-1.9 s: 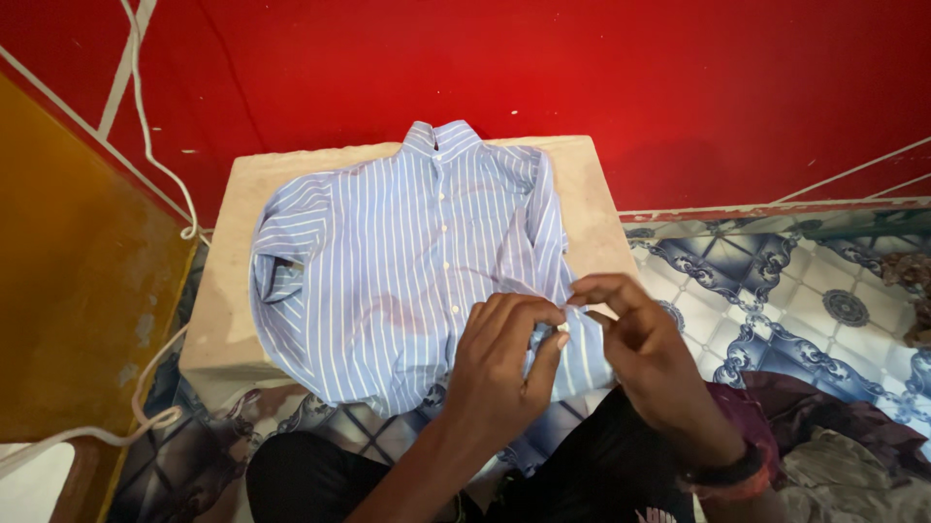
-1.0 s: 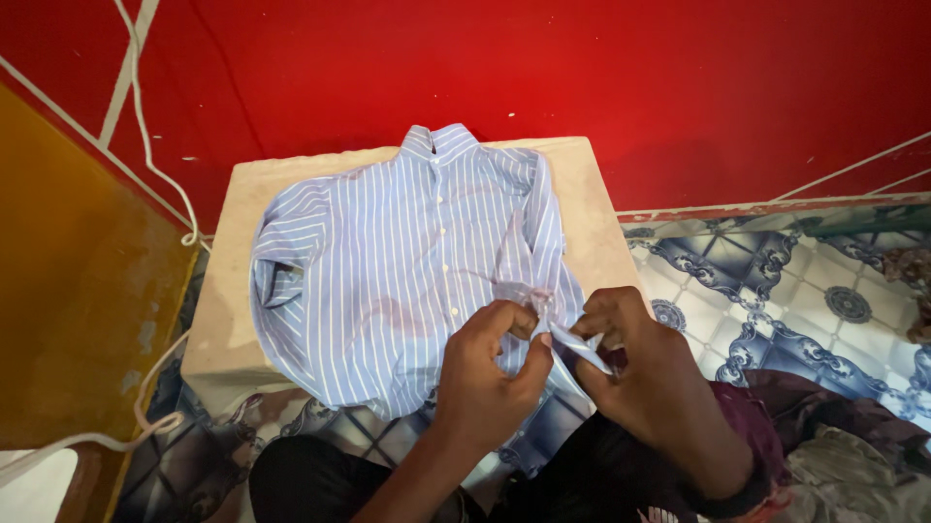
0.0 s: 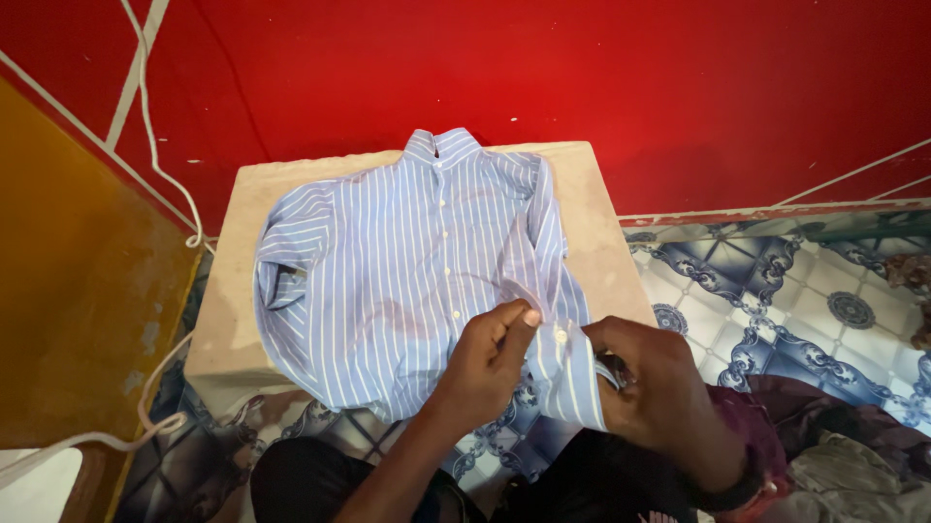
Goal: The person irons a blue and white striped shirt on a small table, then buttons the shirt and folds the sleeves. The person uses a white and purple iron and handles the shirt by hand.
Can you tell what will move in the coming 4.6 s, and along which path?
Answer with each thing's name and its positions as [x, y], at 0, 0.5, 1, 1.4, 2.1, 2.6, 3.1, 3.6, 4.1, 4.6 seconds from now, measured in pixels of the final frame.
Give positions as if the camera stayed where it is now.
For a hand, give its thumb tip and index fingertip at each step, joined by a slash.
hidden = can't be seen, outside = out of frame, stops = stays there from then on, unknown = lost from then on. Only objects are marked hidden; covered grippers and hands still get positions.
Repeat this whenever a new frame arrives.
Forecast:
left hand: [537, 315]/[521, 355] [572, 345]/[549, 302] [521, 344]/[533, 315] [542, 347]/[542, 327] [568, 320]/[578, 316] [584, 340]/[592, 325] [475, 272]/[460, 241] [280, 309]/[260, 310] [429, 262]/[404, 223] [462, 262]/[400, 207]
right hand: [576, 373]/[572, 341] [575, 348]/[583, 314] [568, 343]/[567, 297] [573, 337]/[571, 314] [600, 343]/[607, 304] [585, 349]/[623, 310] [643, 242]/[658, 218] [583, 247]/[591, 209] [457, 246]/[447, 242] [475, 275]/[470, 250]

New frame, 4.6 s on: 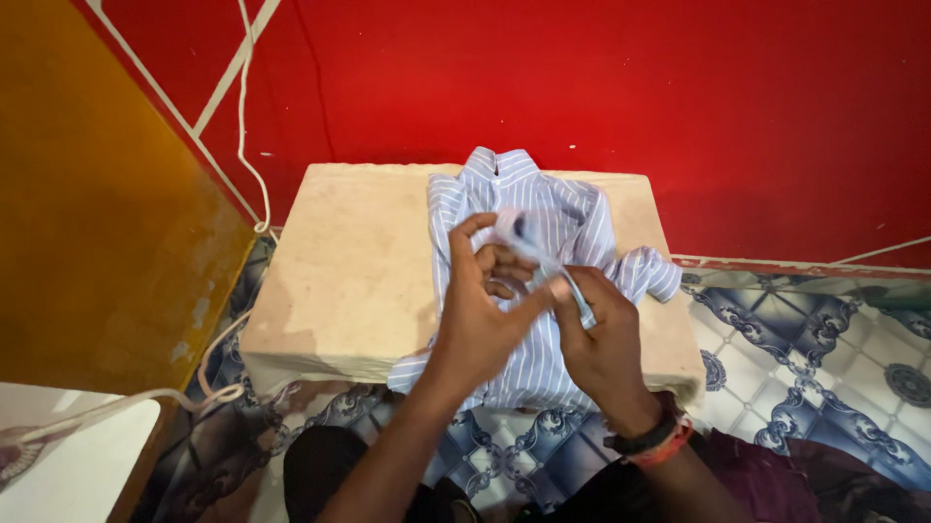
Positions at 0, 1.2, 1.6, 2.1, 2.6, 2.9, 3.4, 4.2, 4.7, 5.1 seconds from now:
left hand: [545, 281]/[492, 222] [554, 327]/[554, 300] [554, 321]/[541, 300] [490, 309]/[486, 303] [526, 313]/[526, 288] [528, 305]/[528, 292] [531, 308]/[531, 289] [531, 312]/[527, 290] [537, 313]/[538, 312] [539, 317]/[547, 325]
right hand: [552, 295]/[550, 271] [575, 312]/[582, 271] [579, 308]/[579, 282] [603, 296]/[612, 288] [542, 320]/[540, 288] [537, 318]/[544, 288] [538, 334]/[541, 299] [559, 320]/[558, 304] [561, 329]/[558, 308] [560, 335]/[561, 320]

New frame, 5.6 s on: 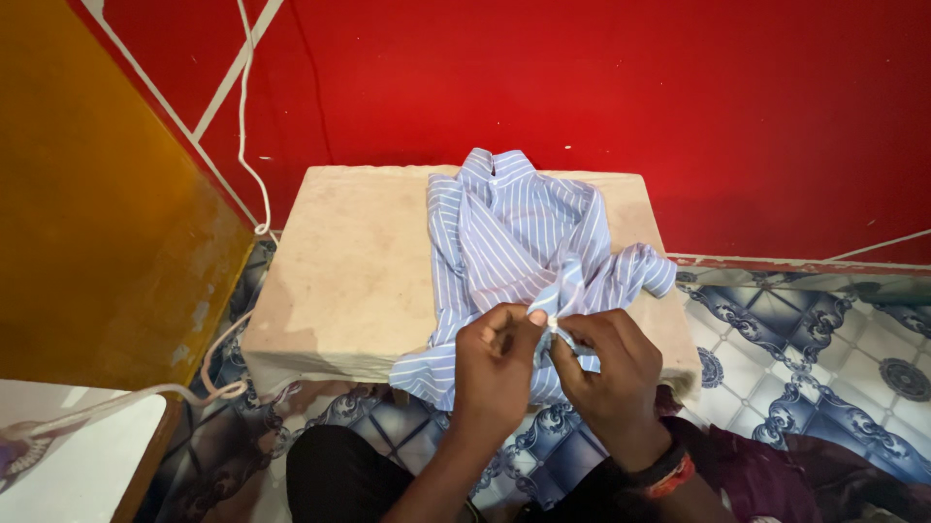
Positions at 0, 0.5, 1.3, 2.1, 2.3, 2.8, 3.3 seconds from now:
left hand: [540, 314]/[547, 331] [543, 319]/[553, 325] [543, 331]/[549, 321] [519, 325]/[525, 313] [518, 323]/[521, 312] [530, 330]/[531, 314] [531, 329]/[529, 325]
right hand: [559, 335]/[564, 321] [562, 333]/[570, 321] [556, 337]/[567, 300] [537, 336]/[552, 329] [530, 332]/[546, 332] [547, 332]/[556, 310] [543, 337]/[549, 321]

